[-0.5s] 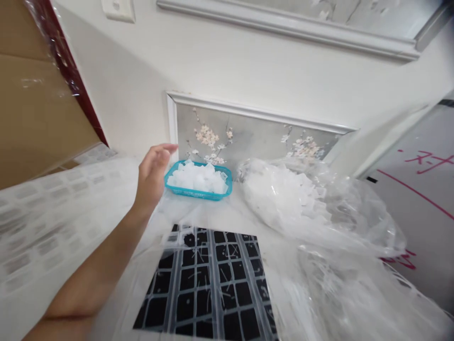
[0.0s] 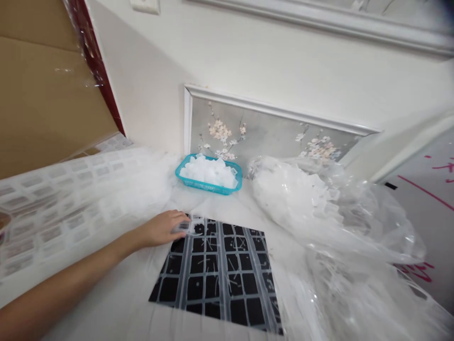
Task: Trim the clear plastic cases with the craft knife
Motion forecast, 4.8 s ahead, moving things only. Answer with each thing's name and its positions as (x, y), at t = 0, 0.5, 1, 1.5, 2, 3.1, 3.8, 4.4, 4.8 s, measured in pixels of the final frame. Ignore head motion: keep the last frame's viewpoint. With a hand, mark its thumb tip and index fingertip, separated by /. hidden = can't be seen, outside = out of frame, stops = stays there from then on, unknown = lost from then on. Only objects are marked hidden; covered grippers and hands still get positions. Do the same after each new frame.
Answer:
white craft knife: hidden (284, 297) (208, 215) (207, 218) (207, 220) (206, 225) (205, 228) (199, 233) (203, 229)
clear plastic grid sheet: (211, 279) (211, 279) (202, 282) (199, 284) (196, 286) (199, 286) (200, 287) stops
left hand: (187, 234)/(192, 224) (176, 205)/(178, 194) (177, 214)/(184, 205) (176, 211)/(183, 204) (176, 212)/(182, 204) (176, 210)/(173, 198) (179, 212)/(178, 206) (178, 210)/(178, 209) (176, 208)/(175, 209)

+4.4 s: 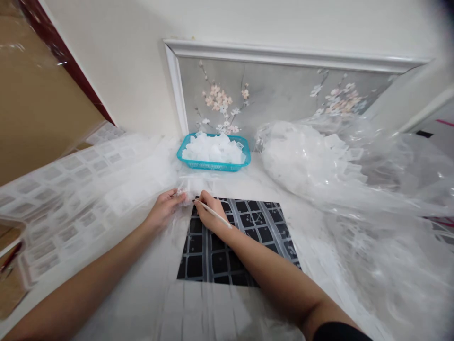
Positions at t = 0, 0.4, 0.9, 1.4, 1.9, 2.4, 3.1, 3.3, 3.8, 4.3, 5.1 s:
white craft knife: (214, 213) (216, 209) (217, 205) (222, 203) (223, 203) (223, 203) (222, 204) stops
small clear plastic case: (182, 191) (183, 192) (183, 191) (136, 171) (199, 162) (228, 141) (184, 141) (183, 141) (182, 143) hidden hidden
left hand: (188, 194)/(187, 193) (185, 192)/(184, 193) (190, 197)/(186, 181) (139, 174)/(145, 168) (186, 152)/(202, 144) (219, 126)/(227, 120) (188, 143)/(188, 133) (188, 144)/(189, 135) (189, 143)/(181, 136) (182, 139)/(180, 139) (183, 209)/(178, 211)
right hand: (197, 202)/(200, 206) (201, 199)/(204, 204) (201, 197)/(205, 202) stops

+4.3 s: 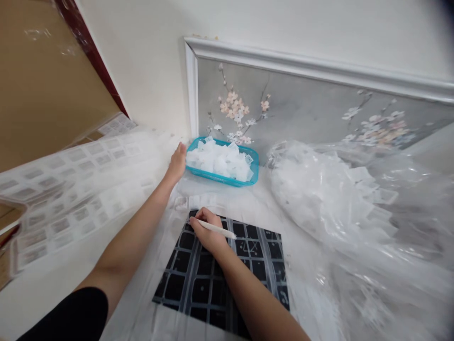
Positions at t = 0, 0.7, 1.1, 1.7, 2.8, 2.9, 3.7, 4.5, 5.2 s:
white craft knife: (214, 228) (213, 228) (214, 228) (239, 224) (236, 212) (235, 212) (234, 215) (227, 219) (233, 217)
small clear plastic case: hidden hidden hidden hidden (197, 196) (196, 197) (196, 199) (198, 202) (156, 179)
left hand: (187, 146)/(187, 143) (174, 223)/(169, 223) (171, 219)/(168, 210) (194, 199)/(187, 191) (198, 202)/(198, 188) (199, 203)/(198, 189) (201, 207)/(204, 190) (192, 196)/(197, 194) (139, 166)/(164, 168)
right hand: (193, 218)/(197, 224) (192, 220)/(197, 225) (192, 220)/(197, 224) (218, 204)/(218, 210) (216, 202)/(218, 207) (216, 202)/(219, 208) (213, 203)/(218, 210) (213, 205)/(217, 214) (213, 205)/(217, 214)

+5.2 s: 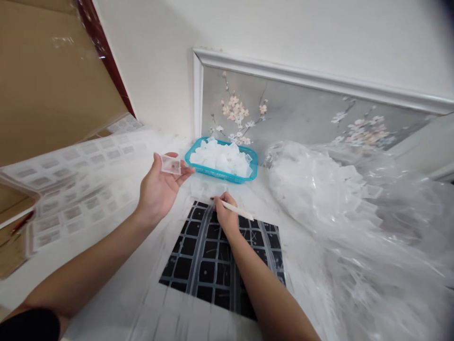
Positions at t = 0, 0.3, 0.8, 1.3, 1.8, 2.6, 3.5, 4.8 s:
white craft knife: (234, 208) (233, 209) (241, 210) (244, 208) (245, 206) (245, 203) (400, 246) outside
clear plastic grid sheet: (209, 274) (209, 274) (208, 273) (209, 271) (208, 270) (211, 270) (243, 297) outside
small clear plastic case: (170, 165) (179, 173) (188, 178) hidden hidden hidden hidden hidden
small clear plastic case: hidden hidden hidden (211, 192) (208, 193) (210, 139) hidden hidden
left hand: (157, 153)/(177, 156) (166, 159)/(187, 162) (178, 167)/(192, 166) (209, 193)/(210, 193) (208, 200)/(207, 198) (216, 148)/(210, 136) (171, 323)/(209, 244) outside
right hand: (216, 197)/(220, 205) (215, 197)/(218, 205) (221, 194)/(222, 202) (226, 195)/(228, 204) (231, 195)/(234, 201) (231, 192)/(231, 196) (304, 221)/(316, 238) outside

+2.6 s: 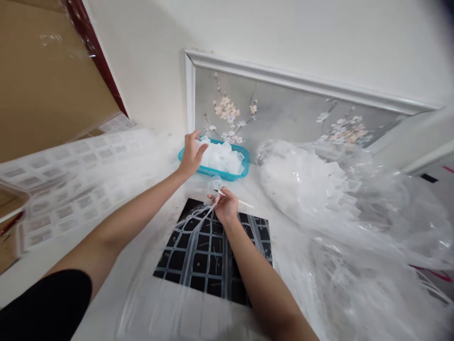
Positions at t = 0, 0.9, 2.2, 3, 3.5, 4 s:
white craft knife: (236, 199) (351, 224) outside outside (286, 308) (264, 286)
clear plastic grid sheet: (203, 262) (228, 278) outside outside stops
left hand: (207, 147)/(202, 135) (164, 311)/(201, 238) outside/(451, 317) (186, 182)/(190, 181) (241, 156)/(241, 142) unknown
right hand: (222, 189)/(223, 193) (280, 209)/(291, 224) outside unknown

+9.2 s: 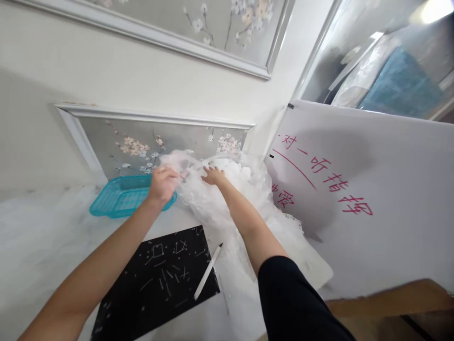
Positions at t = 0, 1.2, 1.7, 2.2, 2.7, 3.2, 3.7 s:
left hand: (178, 171)/(173, 173) (192, 94)/(192, 92) (167, 162)/(165, 164) (187, 197)/(165, 175) (114, 210)/(111, 201) (106, 185)/(105, 184) (97, 177)/(95, 181)
right hand: (201, 175)/(204, 165) (211, 195)/(223, 169) (214, 201)/(226, 174) (206, 229)/(205, 237) (150, 202)/(146, 186) (174, 180)/(178, 169) (217, 258)/(208, 247)

